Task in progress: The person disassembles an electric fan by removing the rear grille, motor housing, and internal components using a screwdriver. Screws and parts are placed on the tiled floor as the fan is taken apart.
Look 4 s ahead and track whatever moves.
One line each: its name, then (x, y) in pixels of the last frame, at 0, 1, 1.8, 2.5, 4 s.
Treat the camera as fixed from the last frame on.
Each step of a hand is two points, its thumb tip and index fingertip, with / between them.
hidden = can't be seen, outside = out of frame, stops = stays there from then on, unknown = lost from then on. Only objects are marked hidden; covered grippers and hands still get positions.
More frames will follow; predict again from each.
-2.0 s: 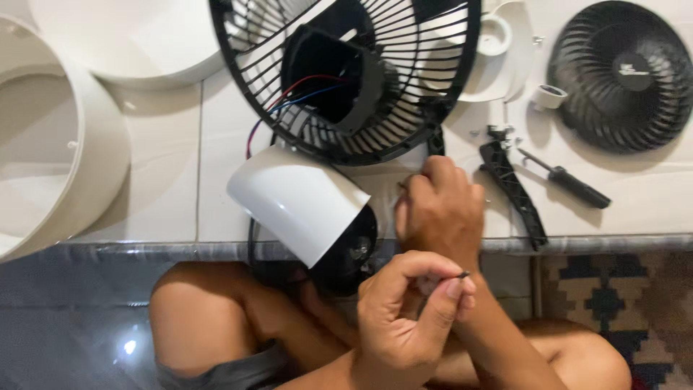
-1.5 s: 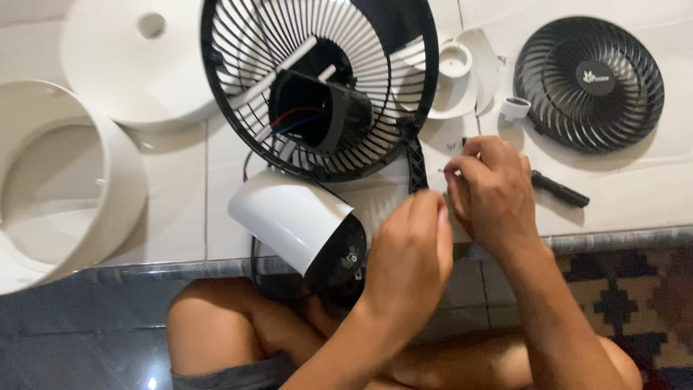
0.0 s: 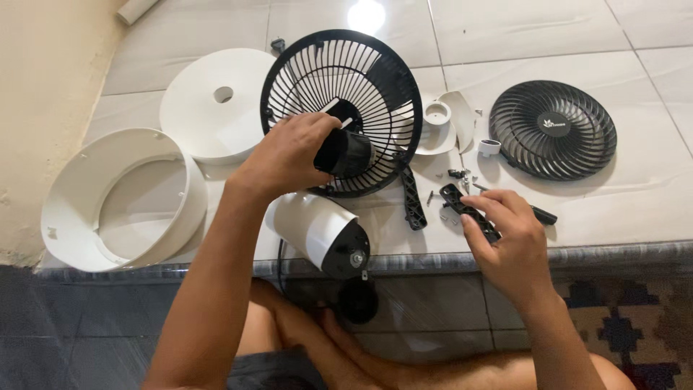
fan motor in black housing: (341, 152) (316, 118) (266, 117) (290, 80) (297, 106)
black ribbed plastic support arm: (470, 213) hidden (489, 215) stops
left hand: (327, 180)/(337, 120) (301, 156)/(268, 101) (246, 162)/(235, 138) (258, 131)/(245, 120) (231, 129)/(263, 123)
right hand: (465, 217)/(466, 198) (444, 172)/(444, 162) (439, 271)/(435, 243) (335, 113)/(357, 82) (319, 127)/(312, 107)

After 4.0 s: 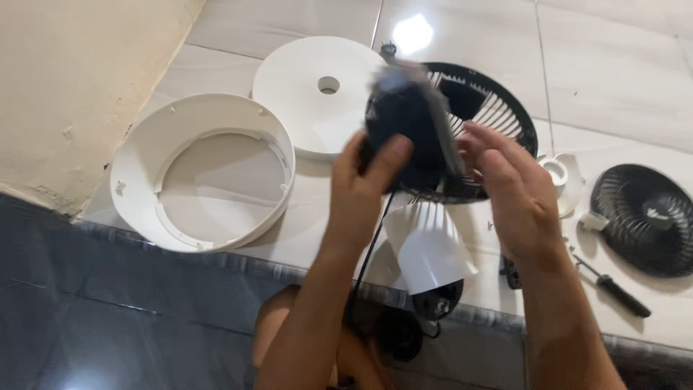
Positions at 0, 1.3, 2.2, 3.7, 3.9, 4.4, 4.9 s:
fan motor in black housing: (412, 125) (380, 130) (385, 130) (457, 179) (462, 175) (472, 170) (471, 164)
left hand: (397, 141)/(406, 139) (333, 118)/(393, 127) (335, 115)/(396, 126) (455, 228)/(435, 142) (456, 221)/(433, 139) (454, 198)/(446, 150) (456, 193)/(443, 153)
right hand: (480, 163)/(461, 137) (411, 164)/(417, 163) (416, 165)/(422, 166) (473, 216)/(484, 135) (491, 210)/(522, 119) (489, 204)/(526, 156) (469, 213)/(534, 139)

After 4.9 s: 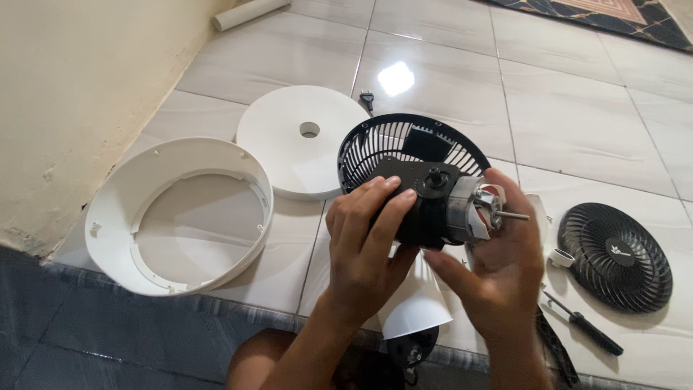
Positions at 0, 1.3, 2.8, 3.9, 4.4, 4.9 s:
fan motor in black housing: (435, 204) (441, 213) (364, 158) (436, 208) (438, 196) (440, 213)
black bowl-shaped rear grille: (414, 152) (414, 152) (430, 162) outside (562, 355) outside
left hand: (423, 231)/(408, 194) (427, 261)/(409, 178) (384, 211)/(349, 156) (436, 251)/(417, 191) (421, 223)/(428, 181) (430, 220)/(448, 202)
right hand: (435, 252)/(491, 181) (422, 251)/(539, 168) (481, 214)/(494, 174) (516, 301)/(515, 272) (490, 270)/(480, 255) (486, 361)/(491, 328)

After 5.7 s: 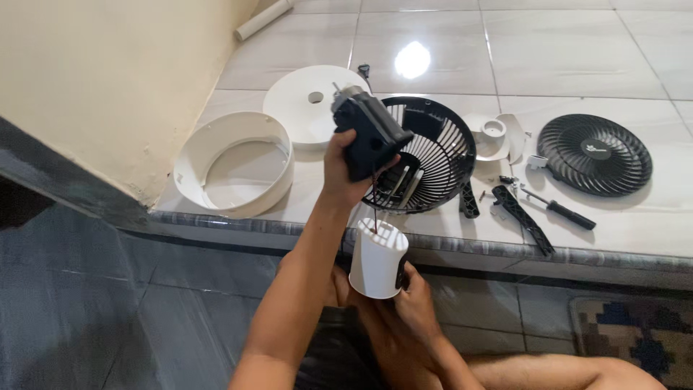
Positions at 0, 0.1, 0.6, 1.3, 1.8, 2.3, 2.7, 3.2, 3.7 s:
fan motor in black housing: (368, 130) (364, 130) (337, 101) (354, 88) (381, 72) (383, 106) (383, 109) (392, 89) (385, 91)
white conical fan stand housing: (378, 258) (382, 256) (416, 193) (414, 179) (432, 170) (432, 170) (432, 170) (432, 170) (426, 169)
left hand: (351, 133)/(373, 119) (344, 127)/(370, 117) (319, 95)/(341, 86) (343, 85)/(356, 80) (377, 61)/(387, 64) (391, 88)/(381, 97) (386, 87)/(371, 96) (388, 72)/(371, 66) (420, 200)/(402, 143)
right hand: (389, 278)/(396, 258) (393, 270)/(389, 261) (447, 204)/(437, 216) (449, 193)/(447, 184) (462, 201)/(457, 190) (475, 239)/(467, 226) (472, 239)/(464, 227) (466, 242)/(462, 229) (446, 199)/(448, 186)

